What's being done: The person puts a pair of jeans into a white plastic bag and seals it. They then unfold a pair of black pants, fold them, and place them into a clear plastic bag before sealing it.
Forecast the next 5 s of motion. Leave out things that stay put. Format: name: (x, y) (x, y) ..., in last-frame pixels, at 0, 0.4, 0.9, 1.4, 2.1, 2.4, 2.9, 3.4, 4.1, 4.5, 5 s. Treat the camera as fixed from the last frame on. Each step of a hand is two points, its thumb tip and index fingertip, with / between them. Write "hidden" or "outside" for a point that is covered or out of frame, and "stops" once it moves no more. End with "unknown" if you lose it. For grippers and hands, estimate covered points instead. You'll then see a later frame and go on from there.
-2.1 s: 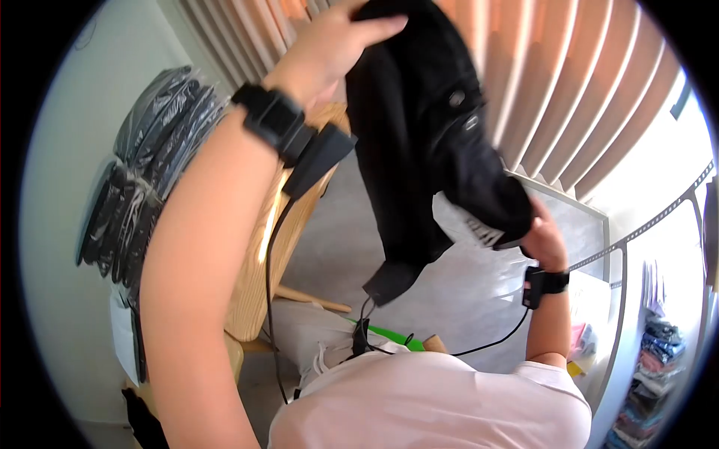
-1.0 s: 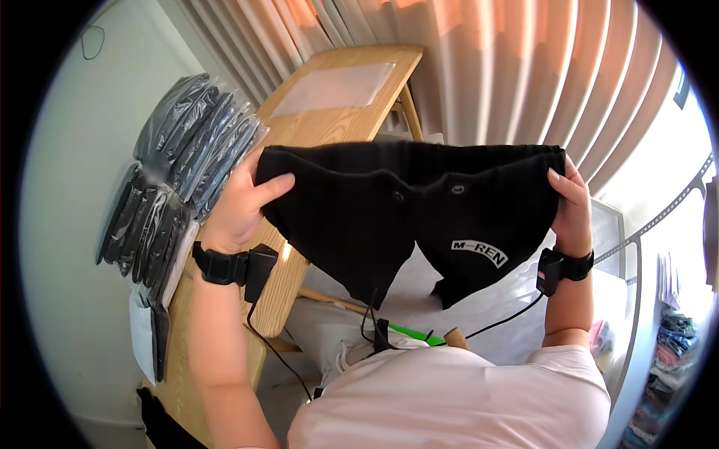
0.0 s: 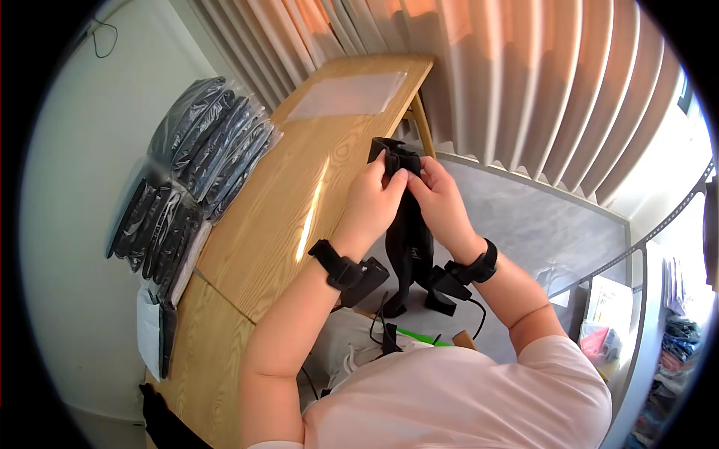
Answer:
black pants with white logo: (409, 236) (410, 223) (393, 244) (401, 239) (339, 145) (352, 145) (374, 151) (349, 173) (316, 228) (276, 287) (223, 330)
left hand: (399, 165)/(398, 157) (395, 180)/(391, 147) (395, 190)/(380, 161) (385, 182)/(386, 152) (286, 21)/(283, 1) (253, 9)/outside (243, 0)/outside unknown
right hand: (408, 167)/(404, 167) (413, 167)/(406, 166) (400, 208)/(391, 179) (410, 186)/(406, 151) (405, 234)/(408, 218) (418, 234)/(428, 230) (438, 249)/(445, 237) (432, 280)/(430, 274) (443, 280)/(446, 277) (489, 173)/(485, 165) (324, 104)/(328, 97)

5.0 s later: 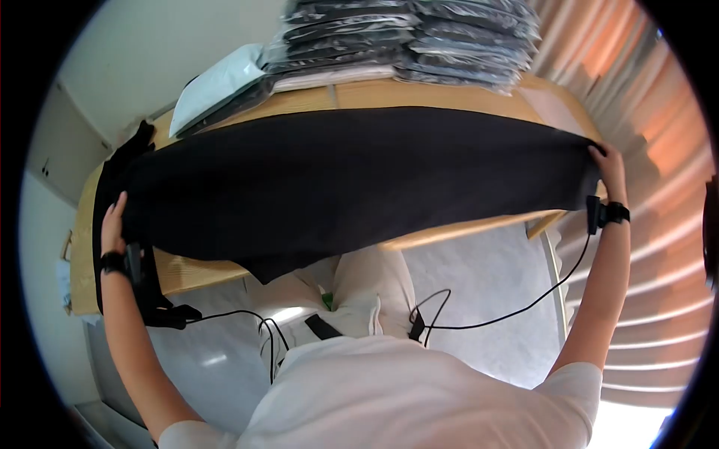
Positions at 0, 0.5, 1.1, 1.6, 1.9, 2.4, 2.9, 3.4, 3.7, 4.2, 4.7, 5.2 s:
black pants with white logo: (343, 180) (351, 171) (321, 181) (313, 196) (306, 191) (292, 188) (285, 194) (286, 195) (277, 198) (274, 196) (287, 194) (281, 196)
left hand: (123, 189)/(122, 198) (142, 220)/(146, 231) (144, 222)/(139, 217) (147, 221)/(142, 208) (187, 230)/(186, 211) (170, 200)/(169, 205) (154, 194)/(152, 194) (285, 282)/(293, 238) (288, 282)/(299, 238) (284, 274)/(296, 238) (280, 274)/(290, 237) (186, 261)/(193, 243)
right hand: (591, 144)/(593, 141) (537, 144)/(551, 156) (557, 141)/(564, 151) (530, 121)/(532, 116) (366, 236)/(347, 212) (298, 265)/(289, 251) (314, 285)/(288, 266) (347, 259)/(323, 229) (239, 154)/(251, 148) (239, 143)/(246, 137) (372, 236)/(352, 207) (411, 220)/(393, 204)

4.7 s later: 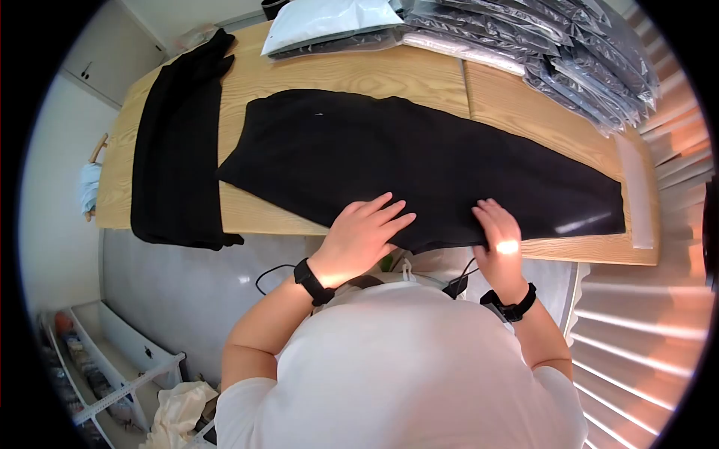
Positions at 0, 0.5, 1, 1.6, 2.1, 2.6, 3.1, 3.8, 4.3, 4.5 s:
black pants with white logo: (416, 168) (412, 170) (415, 163) (399, 165) (400, 162) (398, 170) (459, 165) (474, 180) (472, 179) (464, 174)
left hand: (385, 246)/(411, 215) (273, 206)/(288, 188) (293, 175)/(279, 186) (225, 204)/(243, 176) (223, 187)/(229, 174) (237, 188)/(226, 177) (372, 217)/(390, 191) (422, 231)/(435, 194) (423, 232)/(435, 194) (418, 206)/(424, 184)
right hand: (481, 236)/(478, 207) (515, 234)/(508, 215) (520, 200)/(526, 208) (519, 199)/(528, 208) (525, 202)/(533, 211) (509, 198)/(513, 183) (425, 210)/(422, 178) (618, 218)/(628, 218) (633, 200)/(631, 202) (658, 152)/(652, 147)

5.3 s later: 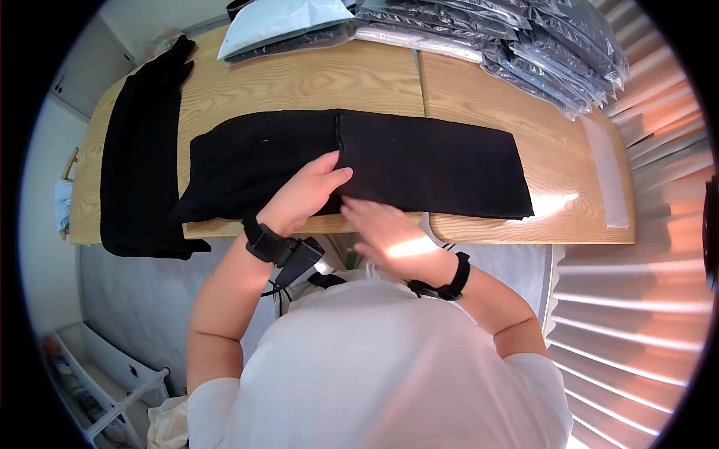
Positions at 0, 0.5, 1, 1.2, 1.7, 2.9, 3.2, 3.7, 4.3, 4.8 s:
black pants with white logo: (365, 157) (326, 164) (310, 167) (308, 166) (290, 171) (293, 164) (294, 162) (292, 164) (311, 166) (326, 165)
left hand: (352, 169)/(366, 162) (187, 157)/(196, 138) (193, 176)/(196, 181) (190, 177)/(196, 181) (184, 174)/(192, 168) (193, 186)/(199, 182) (187, 186)/(195, 173) (176, 172)/(178, 183) (204, 180)/(187, 190) (204, 179)/(190, 190)
right hand: (361, 245)/(348, 208) (359, 221)/(365, 188) (360, 223)/(365, 198) (362, 231)/(366, 205) (208, 187)/(201, 156) (199, 197)/(190, 172) (189, 199)/(176, 176) (217, 209)/(191, 188) (398, 145)/(396, 112) (459, 125)/(467, 126)

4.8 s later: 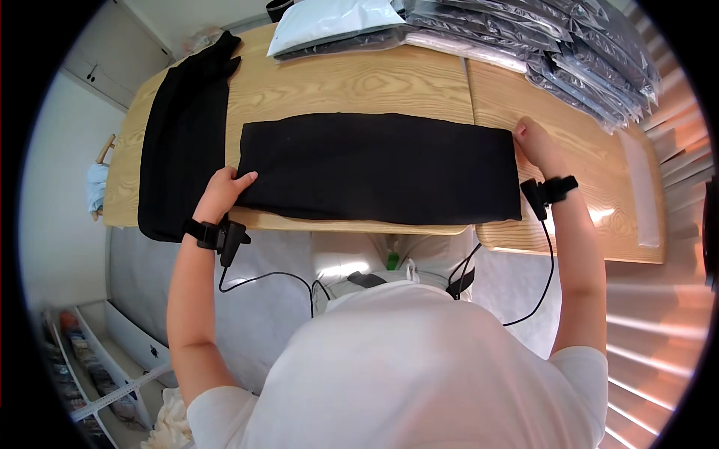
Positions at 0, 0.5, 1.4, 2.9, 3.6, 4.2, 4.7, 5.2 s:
black pants with white logo: (380, 166) (383, 167) (377, 167) (478, 171) (458, 166) (456, 155) (498, 149) (519, 143)
left hand: (256, 172)/(239, 181) (254, 171)/(238, 181) (255, 172)/(241, 178) (495, 149)/(492, 140) (383, 205)/(419, 174) (404, 214)/(426, 188) (428, 208)/(446, 179) (450, 204)/(456, 173)
right hand: (506, 135)/(513, 136) (479, 201)/(459, 170) (465, 208)/(459, 159) (523, 149)/(502, 149) (515, 190)/(501, 168) (479, 202)/(485, 164) (645, 205)/(646, 201) (640, 235)/(643, 230)

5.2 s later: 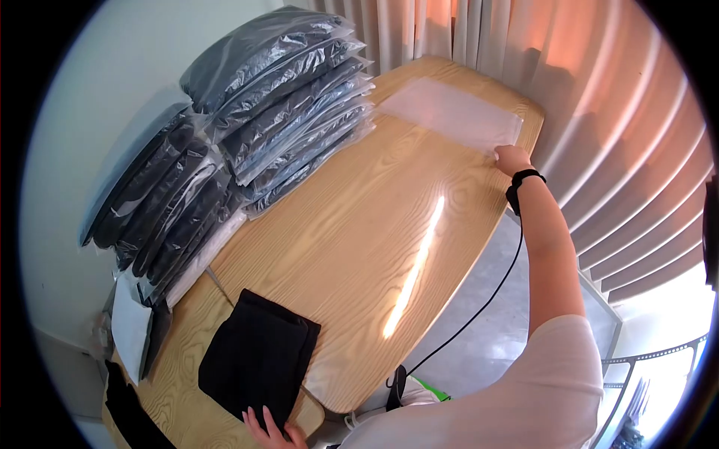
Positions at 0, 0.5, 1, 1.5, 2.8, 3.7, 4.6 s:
black pants with white logo: (261, 357) (256, 363) (231, 417) (231, 417) (292, 347) (293, 369) (298, 365)
clear plastic bag: (452, 114) (453, 142) (268, 369) (251, 392) (208, 435) stops
left hand: (285, 425)/(264, 407) (285, 426)/(264, 408) (242, 443)/(230, 422) (209, 422)/(211, 403) outside (290, 418)/(251, 389) outside
right hand: (497, 154)/(495, 145) (459, 123)/(460, 120) (250, 430)/(253, 426) outside (318, 337)/(320, 328) (335, 381)/(312, 362) (309, 384)/(303, 369)

